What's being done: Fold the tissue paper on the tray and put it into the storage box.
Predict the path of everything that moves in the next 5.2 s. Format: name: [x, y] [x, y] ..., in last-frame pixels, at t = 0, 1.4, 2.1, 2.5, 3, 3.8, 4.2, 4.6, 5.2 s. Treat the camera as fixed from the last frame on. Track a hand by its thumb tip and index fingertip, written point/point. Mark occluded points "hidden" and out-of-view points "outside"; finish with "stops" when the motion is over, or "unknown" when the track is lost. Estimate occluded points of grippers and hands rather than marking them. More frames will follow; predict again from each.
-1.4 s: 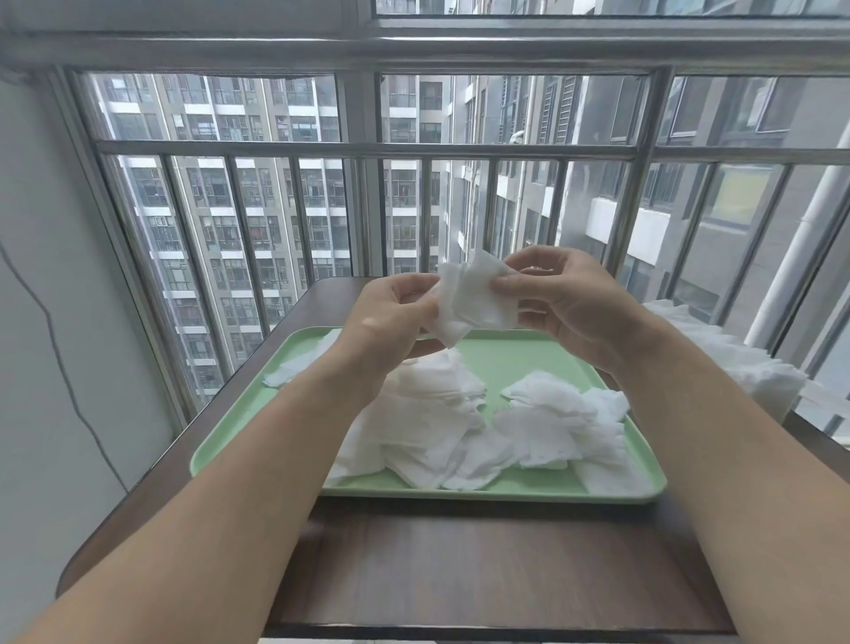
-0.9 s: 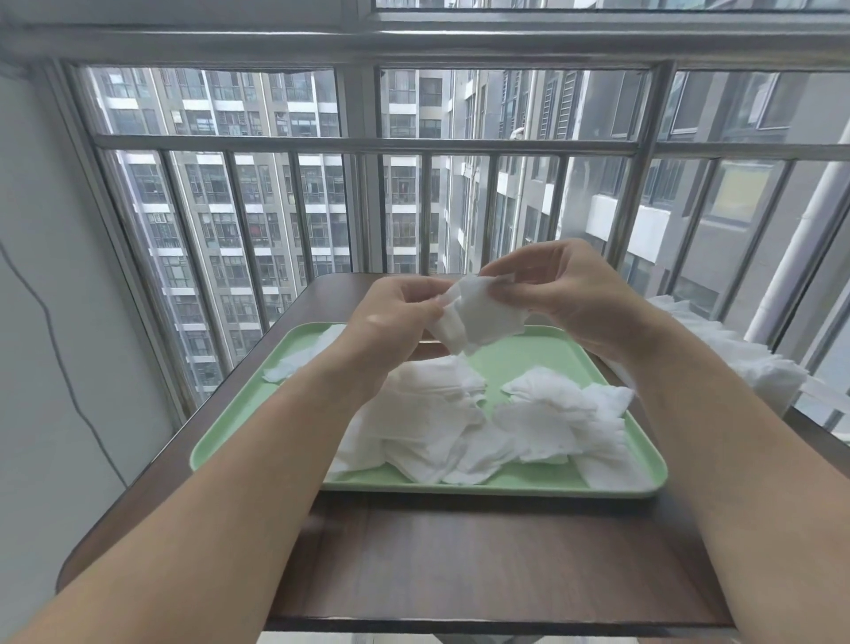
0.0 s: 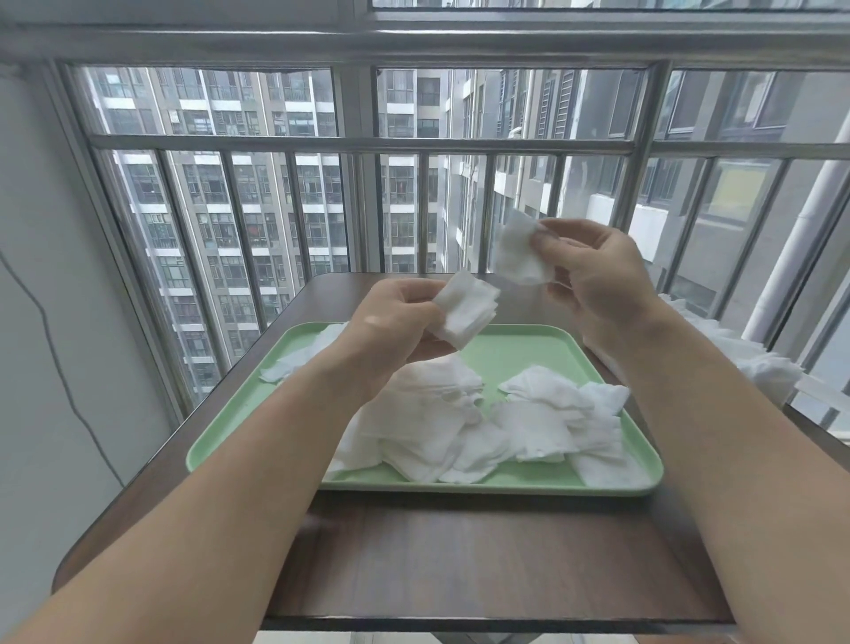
stack of white tissue squares: [464, 308] [464, 305] [496, 298] [499, 288] [517, 296] [485, 298] [489, 303] stops
white tissue square: [542, 386] [542, 386] [577, 349] [535, 274] hidden hidden hidden hidden hidden
white tissue square: hidden hidden [544, 384] [544, 384] [544, 384] [527, 388] [525, 388] [535, 387] [540, 351]
left hand: [438, 325]/[471, 297] [465, 307]/[458, 287] [500, 296]/[489, 282] [504, 290]/[490, 280] [507, 300]/[539, 292] [479, 306]/[487, 305] [482, 311]/[494, 304] stops
right hand: [531, 235]/[534, 228] [519, 353]/[525, 355] [567, 334]/[552, 322] [541, 276]/[540, 258] [528, 291]/[543, 282] [514, 384]/[532, 373] [535, 394]/[534, 381] [531, 373]/[545, 380] [548, 331]/[550, 344]

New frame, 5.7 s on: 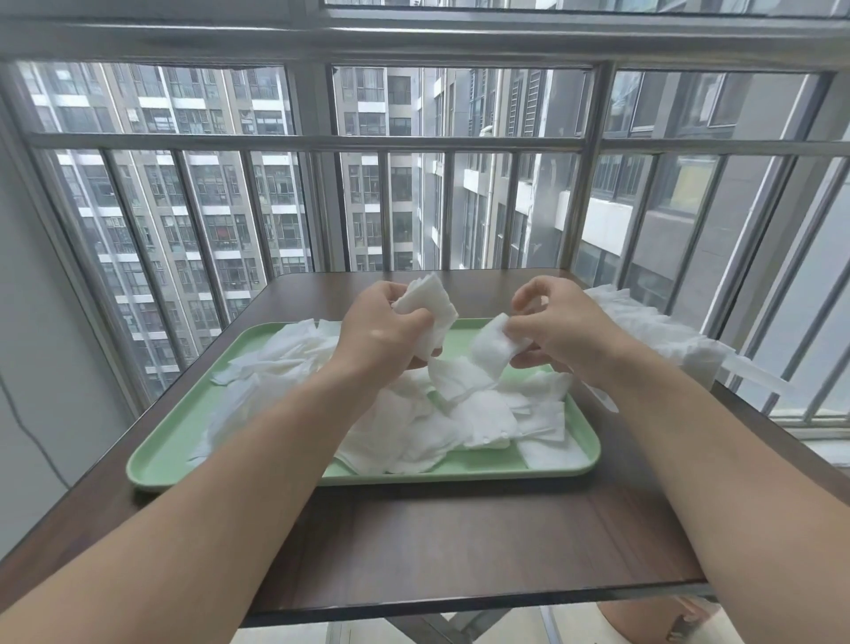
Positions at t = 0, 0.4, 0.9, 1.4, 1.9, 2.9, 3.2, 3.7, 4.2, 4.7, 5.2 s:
stack of white tissue squares: [430, 309] [434, 304] [464, 321] [455, 321] [439, 302] [461, 316] [461, 323] [510, 291] [652, 253] [598, 303] [565, 312]
white tissue square: [497, 345] [490, 294] [474, 313] hidden hidden hidden hidden hidden hidden hidden hidden
left hand: [420, 322]/[422, 301] [431, 315]/[432, 302] [457, 343]/[477, 317] [472, 317]/[467, 315] [434, 307]/[439, 305] [446, 318]/[481, 302] [464, 284]/[473, 300] [504, 318]/[527, 261] [589, 323]/[581, 316] [616, 339]/[581, 320] [612, 338]/[587, 326]
right hand: [510, 328]/[511, 313] [508, 290]/[492, 290] [495, 312]/[474, 305] [478, 312]/[462, 309] [438, 390]/[439, 383] [469, 308]/[472, 297] [469, 314]/[475, 306] [513, 298]/[507, 271] [667, 252]/[655, 234] [605, 290]/[586, 279] [579, 323]/[567, 301]

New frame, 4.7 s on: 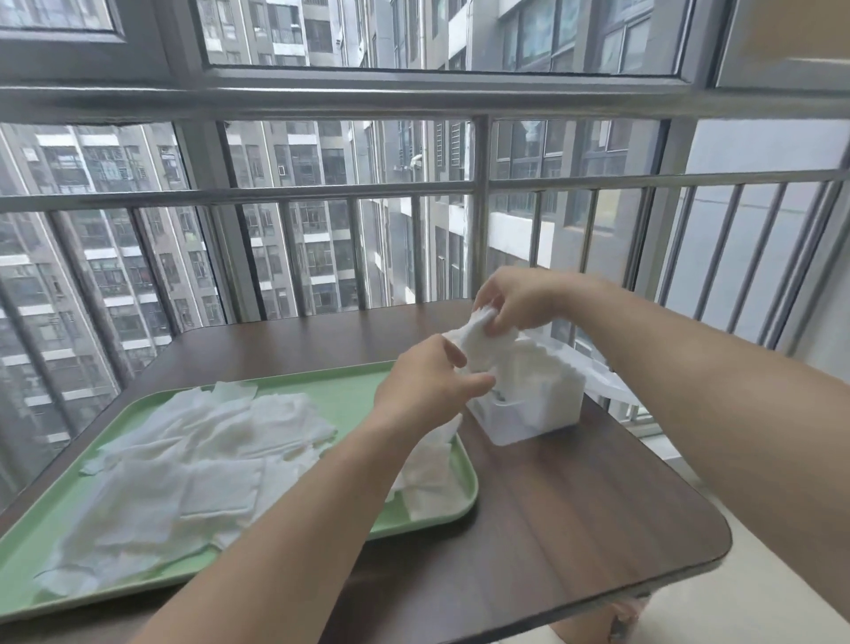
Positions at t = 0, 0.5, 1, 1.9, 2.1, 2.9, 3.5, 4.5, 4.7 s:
stack of white tissue squares: [483, 340] [458, 350] hidden hidden hidden hidden hidden hidden hidden
stack of white tissue squares: hidden hidden hidden hidden [221, 452] [272, 372] [253, 387] [273, 406] [279, 371]
left hand: [493, 377]/[465, 360] [489, 376]/[471, 365] [464, 367]/[469, 376] [211, 404]/[223, 408] [198, 389]/[213, 388] [176, 461]/[166, 451] [245, 372]/[232, 363] [274, 391]/[279, 382] [271, 361]/[268, 356]
right hand: [487, 328]/[472, 318] [472, 359]/[458, 340] [472, 304]/[449, 321] [217, 507]/[219, 463] [225, 462]/[230, 455] [277, 373]/[281, 371] [268, 370]/[261, 378] [315, 356]/[317, 353] [286, 370]/[291, 361]

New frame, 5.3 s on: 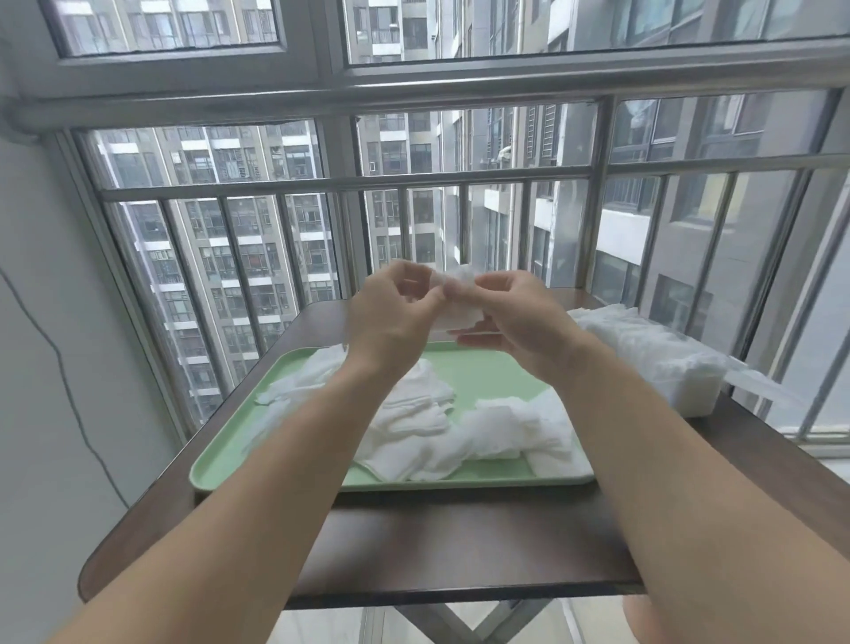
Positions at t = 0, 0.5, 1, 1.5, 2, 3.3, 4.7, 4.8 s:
stack of white tissue squares: [454, 299] [532, 286] [512, 315] [496, 344] [493, 329] [524, 311] [502, 335] [501, 338]
white tissue square: [502, 418] [512, 415] [506, 358] [491, 363] hidden hidden hidden hidden
white tissue square: hidden hidden [507, 412] [507, 412] [507, 412] [507, 412] [496, 341] [495, 344]
left hand: [449, 278]/[435, 280] [522, 434]/[504, 395] [514, 354]/[499, 342] [499, 354]/[485, 339] [493, 343]/[477, 324] [509, 356]/[480, 352] [495, 336]/[494, 310] [496, 341]/[493, 317]
right hand: [442, 282]/[446, 298] [532, 277]/[536, 281] [514, 311]/[513, 314] [495, 331]/[486, 342] [510, 330]/[497, 321] [529, 301]/[533, 302] [504, 333]/[501, 328] [505, 329]/[500, 328]

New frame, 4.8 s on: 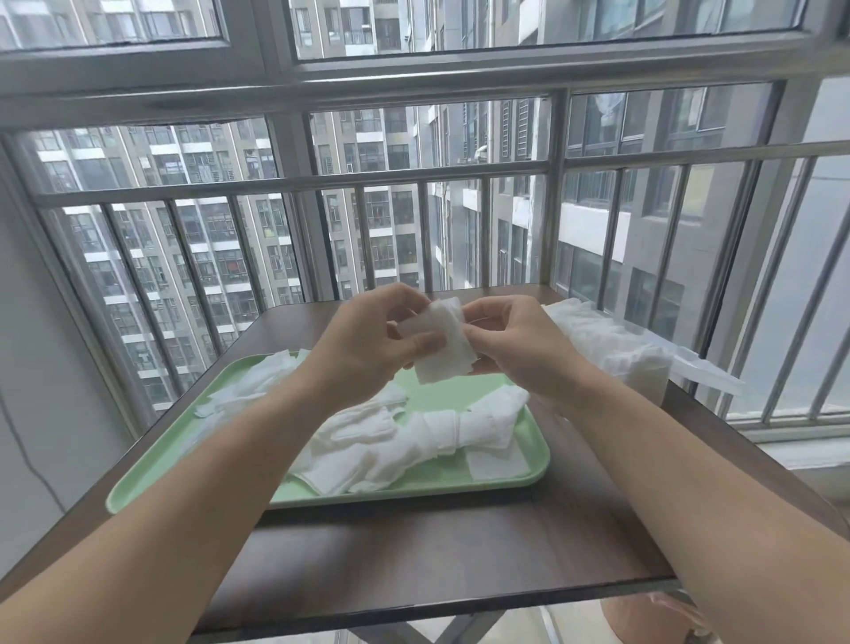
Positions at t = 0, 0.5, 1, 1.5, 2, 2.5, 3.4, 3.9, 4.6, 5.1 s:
stack of white tissue squares: [445, 337] [470, 303] [490, 298] [494, 293] [454, 325] [452, 312] [482, 301] stops
white tissue square: [502, 405] [502, 405] [513, 398] [464, 366] [441, 330] hidden hidden hidden hidden hidden
white tissue square: hidden hidden hidden [486, 431] [486, 431] [486, 431] [476, 419] [473, 396] [455, 373] [420, 328]
left hand: [440, 341]/[433, 317] [451, 319]/[428, 330] [515, 410]/[511, 372] [471, 365]/[475, 358] [456, 323]/[444, 314] [449, 302]/[403, 308] [472, 436]/[473, 405] [475, 400]/[474, 387] [442, 349]/[445, 360] [399, 303]/[400, 312]
right hand: [449, 328]/[446, 327] [474, 286]/[478, 291] [489, 284]/[499, 290] [501, 288]/[508, 278] [456, 309]/[457, 306] [451, 323]/[460, 302] [478, 303]/[491, 289] [477, 306]/[488, 295] [481, 313]/[490, 299] [483, 306]/[495, 293]

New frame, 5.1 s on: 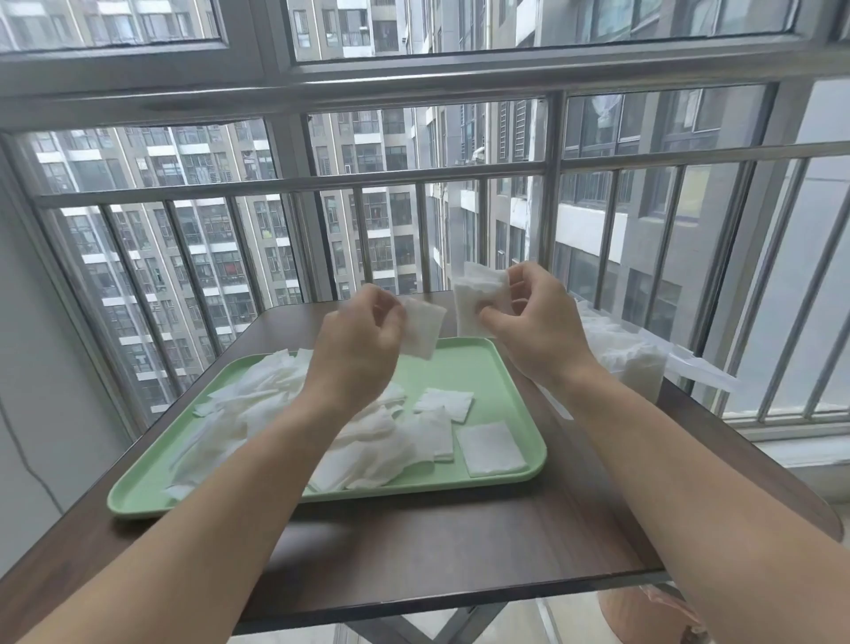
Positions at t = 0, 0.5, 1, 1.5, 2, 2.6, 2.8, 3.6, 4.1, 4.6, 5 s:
stack of white tissue squares: [479, 301] [449, 318] [447, 289] [581, 269] [560, 318] [531, 333] [535, 335] hidden hidden hidden hidden
white tissue square: [418, 327] [441, 317] hidden hidden hidden hidden hidden hidden hidden hidden hidden
white tissue square: [445, 405] [445, 405] [445, 405] [445, 405] hidden hidden hidden [439, 406] [461, 327] [468, 318] [438, 338]
white tissue square: [490, 449] [490, 449] [490, 449] [490, 449] [490, 449] [490, 449] [490, 449] [490, 449] [496, 453] [487, 434] [430, 359]
left hand: [397, 303]/[399, 311] [432, 316]/[428, 308] [444, 276]/[417, 285] [540, 312]/[527, 316] [551, 353]/[528, 344] [553, 352]/[528, 339] [554, 351]/[530, 339] [426, 376]/[433, 369] [501, 446]/[482, 408] [494, 433]/[475, 417] [442, 348]/[432, 340]
right hand: [480, 305]/[493, 292] [458, 324]/[466, 314] [450, 263]/[450, 281] [577, 268]/[573, 253] [572, 317]/[553, 296] [538, 343]/[532, 325] [538, 333]/[528, 333] [454, 407]/[462, 384] [485, 328]/[481, 329] [491, 326]/[487, 322] [450, 353]/[450, 346]

